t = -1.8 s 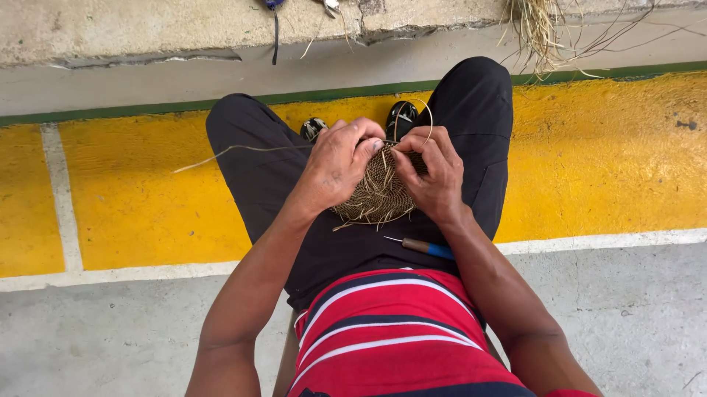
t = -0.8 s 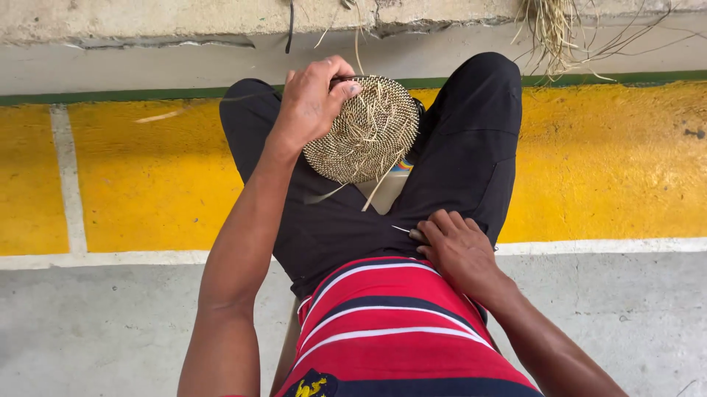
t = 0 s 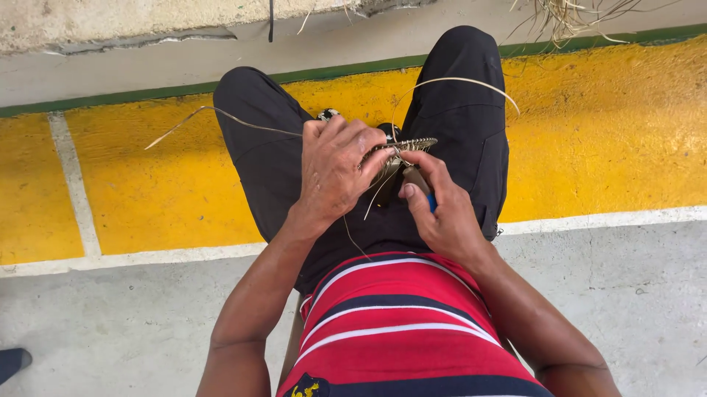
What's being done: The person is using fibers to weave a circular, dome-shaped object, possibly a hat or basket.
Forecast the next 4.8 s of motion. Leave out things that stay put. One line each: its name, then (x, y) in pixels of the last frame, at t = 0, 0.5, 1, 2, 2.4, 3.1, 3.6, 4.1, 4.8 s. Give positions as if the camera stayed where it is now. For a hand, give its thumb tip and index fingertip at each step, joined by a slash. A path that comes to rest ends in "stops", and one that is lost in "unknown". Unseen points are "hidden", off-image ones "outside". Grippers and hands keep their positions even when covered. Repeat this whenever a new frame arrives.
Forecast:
round woven fiber piece: (387, 157) (384, 152) (386, 150) (382, 150) (386, 148) (385, 147) (385, 145) (386, 143) (390, 141)
blue-handled awl: (420, 185) (416, 184) (416, 182) (414, 185) (417, 179) (415, 180) (411, 178) (412, 175) (418, 170)
right hand: (409, 187)/(408, 155) (412, 175)/(400, 152) (405, 185)/(399, 151) (416, 174)/(402, 153) (407, 183)/(402, 150) (404, 184)/(399, 149) (402, 183)/(397, 146) (406, 180)/(398, 146) (417, 176)/(407, 145)

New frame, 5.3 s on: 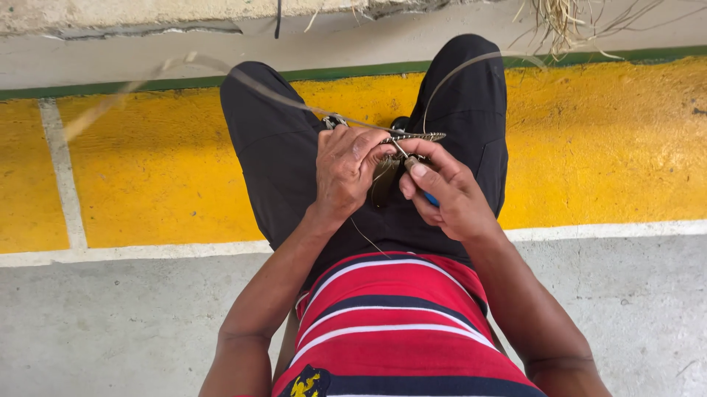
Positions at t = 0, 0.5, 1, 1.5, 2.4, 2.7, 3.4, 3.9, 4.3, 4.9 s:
blue-handled awl: (419, 174) (408, 166) (414, 171) (413, 172) (410, 178) (406, 169) (411, 174) (410, 168) (407, 172) (403, 169)
right hand: (414, 170)/(401, 146) (405, 172)/(399, 145) (404, 178)/(400, 142) (407, 176)/(398, 144) (401, 185)/(398, 149) (404, 176)/(391, 148) (404, 181)/(399, 148) (412, 172)/(398, 145) (401, 177)/(392, 148) (398, 175)/(391, 144)

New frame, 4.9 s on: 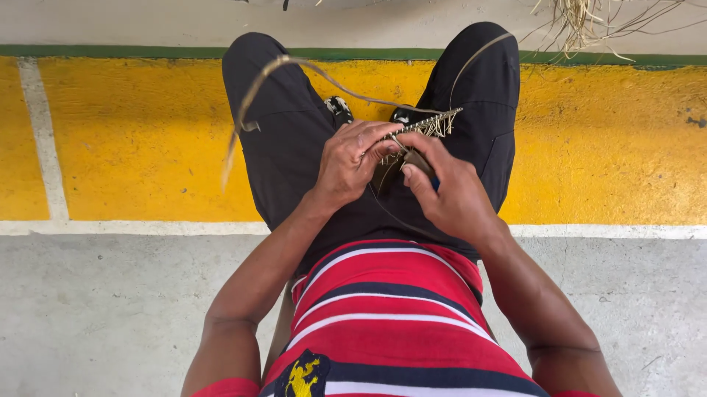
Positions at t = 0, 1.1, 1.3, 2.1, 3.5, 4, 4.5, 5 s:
round woven fiber piece: (407, 130) (390, 144) (396, 159) (397, 162) (396, 148) (395, 148) (394, 149) (401, 153)
blue-handled awl: (418, 164) (436, 226) stops
left hand: (394, 147)/(398, 124) (355, 112)/(342, 94) (393, 120)/(384, 96) (397, 137)/(386, 123) (405, 103)/(424, 98) (406, 104)/(424, 98) (405, 107)/(426, 100) (406, 116)/(427, 111)
right hand: (409, 171)/(405, 138) (423, 119)/(425, 112) (428, 141)/(430, 135) (416, 148)/(429, 141) (434, 116)/(443, 108) (439, 112)/(447, 105) (426, 120)/(432, 111) (444, 59)/(438, 65)

